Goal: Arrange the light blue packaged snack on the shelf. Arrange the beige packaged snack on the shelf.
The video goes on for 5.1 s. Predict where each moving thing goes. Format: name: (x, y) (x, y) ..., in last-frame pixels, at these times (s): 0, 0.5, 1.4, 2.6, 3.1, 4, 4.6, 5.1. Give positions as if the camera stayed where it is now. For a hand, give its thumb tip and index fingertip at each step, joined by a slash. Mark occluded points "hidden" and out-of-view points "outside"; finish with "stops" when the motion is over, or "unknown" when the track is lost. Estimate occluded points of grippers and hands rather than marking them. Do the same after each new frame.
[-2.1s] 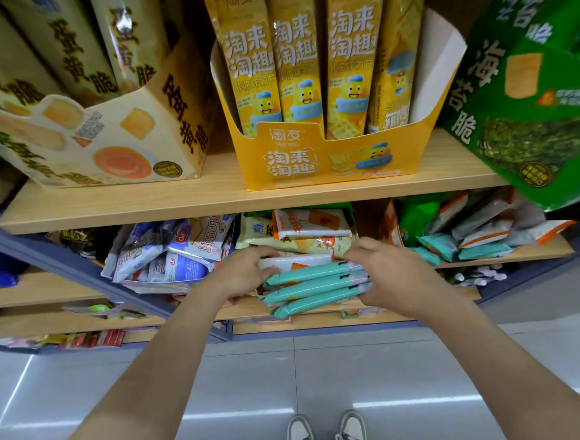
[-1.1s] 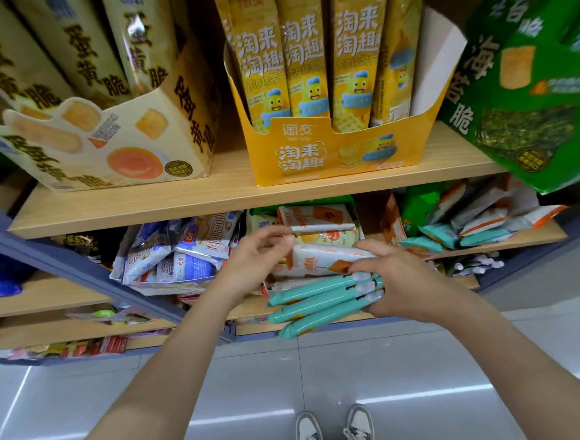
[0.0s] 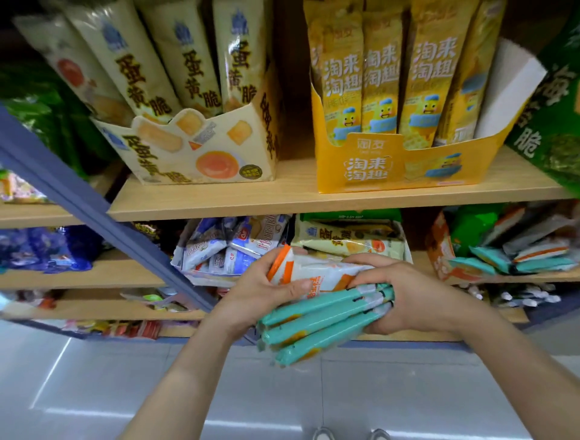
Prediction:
stack of light blue snack packets: (324, 322) (352, 291) outside outside (504, 333) (411, 290) (407, 283) (422, 256)
white and orange snack packet: (322, 275) (304, 241) (452, 269) (535, 253) (520, 255) stops
white and orange snack packet: (308, 263) (294, 230) (439, 254) (523, 239) (503, 239) stops
yellow wafer packet: hidden hidden hidden (340, 264) (340, 264) (340, 264) (336, 256) (335, 205)
left hand: (317, 287)/(306, 257) (278, 246)/(271, 224) (440, 276)/(432, 246) (520, 250)/(536, 217) (475, 348)/(468, 297) (316, 256)/(322, 256) (327, 261)/(333, 234) unknown
right hand: (358, 334)/(341, 303) (385, 313)/(366, 265) outside outside (535, 370)/(536, 314) (412, 329)/(421, 297) (399, 320)/(412, 295) (432, 298)/(436, 247)

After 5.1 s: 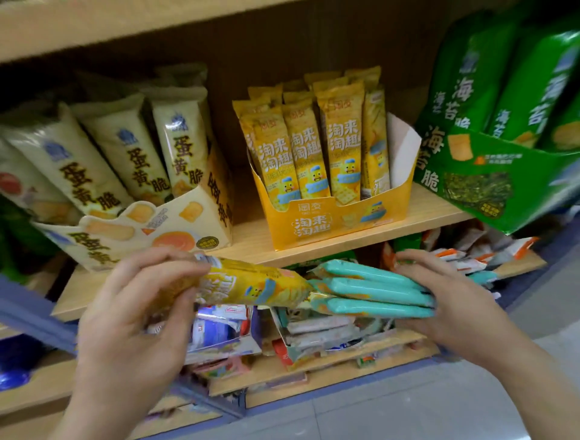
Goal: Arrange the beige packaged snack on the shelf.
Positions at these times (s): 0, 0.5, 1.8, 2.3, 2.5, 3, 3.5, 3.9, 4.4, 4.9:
stack of light blue snack packets: (376, 290) (367, 252) (389, 326) (382, 339) (354, 348) (317, 340) (281, 342) (178, 341) (20, 296) (19, 288)
yellow wafer packet: (292, 261) (258, 152) (362, 147) stops
beige egg yolk crisp packet: (305, 288) (305, 288) (307, 296) (323, 292) (321, 287) (299, 295) (286, 255) (231, 226) outside (119, 175)
right hand: (394, 327)/(385, 280) (399, 266)/(372, 223) (405, 366)/(399, 321) (405, 377)/(402, 340) (389, 364)/(375, 330) (372, 343)/(345, 310) (336, 345)/(319, 299) (291, 324)/(271, 281) (192, 267)/(150, 232) (187, 268)/(150, 229)

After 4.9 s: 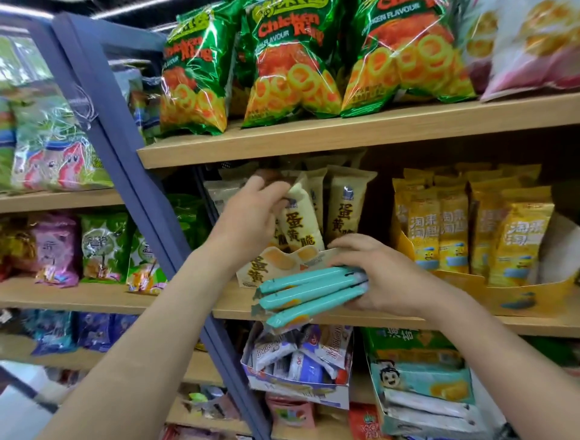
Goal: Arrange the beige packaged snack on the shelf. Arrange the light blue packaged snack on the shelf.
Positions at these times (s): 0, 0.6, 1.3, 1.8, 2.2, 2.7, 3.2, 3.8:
stack of light blue snack packets: (311, 295) (354, 282) (431, 384) (481, 369) (483, 376) (483, 379) (472, 376) (472, 376)
pair of white and orange snack packets: (428, 410) (428, 410) (428, 410) (428, 410) (428, 410) (428, 410) (431, 413) (427, 389)
left hand: (280, 197)/(287, 186) (312, 248)/(306, 207) (387, 405)/(385, 354) (427, 386)/(421, 345) (429, 390)/(423, 351) (418, 391)/(413, 371) (410, 410)/(406, 406) (401, 379)/(404, 370)
right hand: (336, 305)/(315, 266) (371, 301)/(359, 254) (478, 416)/(475, 366) (476, 402)/(488, 352) (475, 418)/(470, 381) (464, 425)/(457, 416) (466, 422)/(454, 404) (460, 398)/(461, 400)

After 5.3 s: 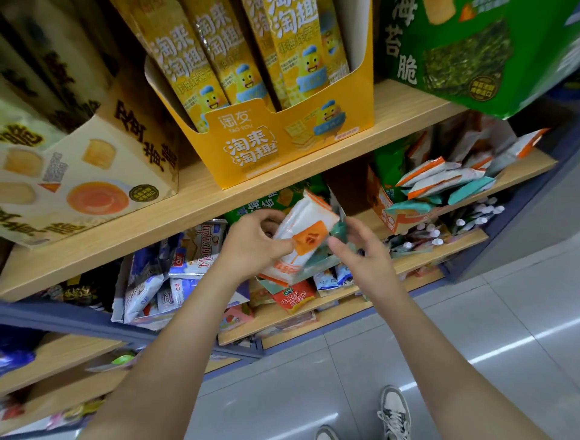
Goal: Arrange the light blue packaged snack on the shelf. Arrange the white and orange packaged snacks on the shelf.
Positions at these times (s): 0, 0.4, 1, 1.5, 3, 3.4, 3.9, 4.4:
pair of white and orange snack packets: (301, 239) (358, 253) (353, 260) (354, 260) (366, 271) (436, 173) outside outside
green seaweed crisp packet: (272, 202) (272, 202) (272, 202) (272, 202) (307, 275) (358, 271) hidden outside
left hand: (299, 243)/(291, 221) (293, 240)/(291, 223) (290, 235)/(294, 234) (285, 240)/(291, 229) (279, 316)/(282, 246) (394, 256)/(375, 137) unknown
right hand: (327, 238)/(337, 216) (353, 238)/(357, 234) (349, 251)/(349, 244) (352, 248)/(356, 239) (316, 244)/(325, 227) (369, 294)/(360, 174) outside outside

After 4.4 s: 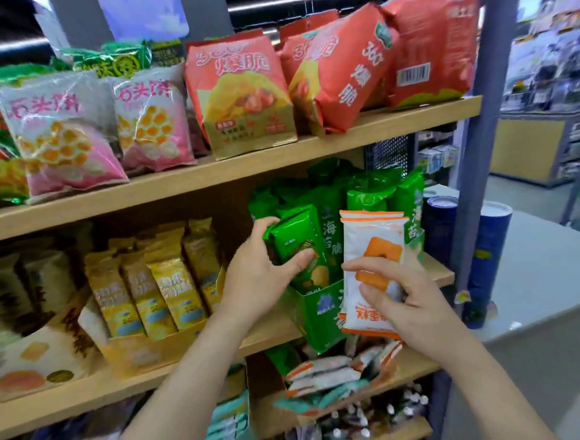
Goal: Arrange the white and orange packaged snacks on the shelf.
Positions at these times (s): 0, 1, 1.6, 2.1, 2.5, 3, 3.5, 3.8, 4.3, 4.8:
pair of white and orange snack packets: (373, 274) (360, 277) (386, 326) outside outside (380, 411) (354, 428) (348, 406) (352, 428) (331, 430)
pair of light blue snack packets: (297, 405) (297, 405) (297, 405) (297, 405) (297, 405) (297, 405) (327, 388) (302, 385) (278, 398) (243, 438)
single light blue snack packet: (343, 392) (343, 392) (343, 392) (343, 392) (343, 392) (343, 392) (343, 392) (337, 376) (343, 395) (326, 397)
left hand: (313, 250)/(283, 219) (310, 221)/(279, 203) (361, 332)/(348, 299) (349, 405)/(348, 394) (314, 389)/(308, 370) (309, 428)/(318, 389) (315, 415)/(320, 382) (294, 397)/(296, 374) (254, 419)/(258, 398) outside/(217, 437)
right hand: (354, 282)/(342, 272) (350, 281)/(332, 256) (387, 354)/(446, 240) outside/(350, 385) (373, 432)/(381, 405) (367, 431)/(368, 387) (370, 436)/(339, 401) (360, 418)/(338, 385) outside/(343, 402) outside/(326, 405)

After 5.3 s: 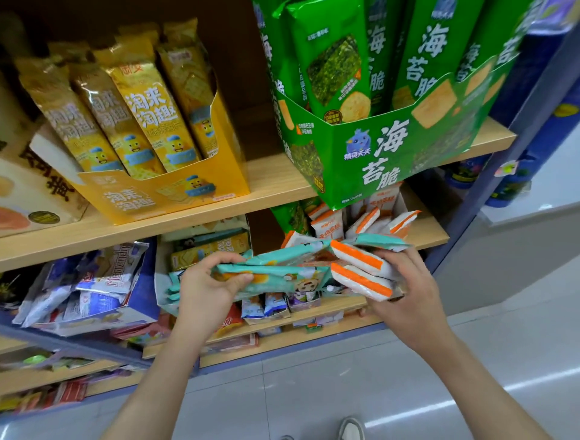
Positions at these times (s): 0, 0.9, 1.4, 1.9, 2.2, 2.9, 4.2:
white and orange snack packet: (302, 242) (302, 242) (302, 242) (302, 242) (302, 242) (302, 242) (327, 246)
pair of white and orange snack packets: (364, 270) (438, 257) (335, 288) (260, 306) (241, 296) (283, 297) (419, 243)
pair of light blue snack packets: (272, 269) (285, 255) (196, 305) (201, 271) stops
single light blue snack packet: (379, 241) (400, 242) (290, 295) (213, 318) (196, 306) (210, 273) (212, 273)
left hand: (252, 274)/(247, 264) (256, 260)/(249, 251) (165, 316)/(150, 303) (175, 270)/(159, 267) (195, 277)/(196, 268) (191, 273)/(202, 254) (338, 279)/(352, 262)
right hand: (358, 294)/(367, 253) (422, 266)/(426, 241) (335, 310)/(326, 276) (238, 320)/(254, 293) (225, 299)/(233, 280) (266, 305)/(288, 285) (411, 258)/(418, 230)

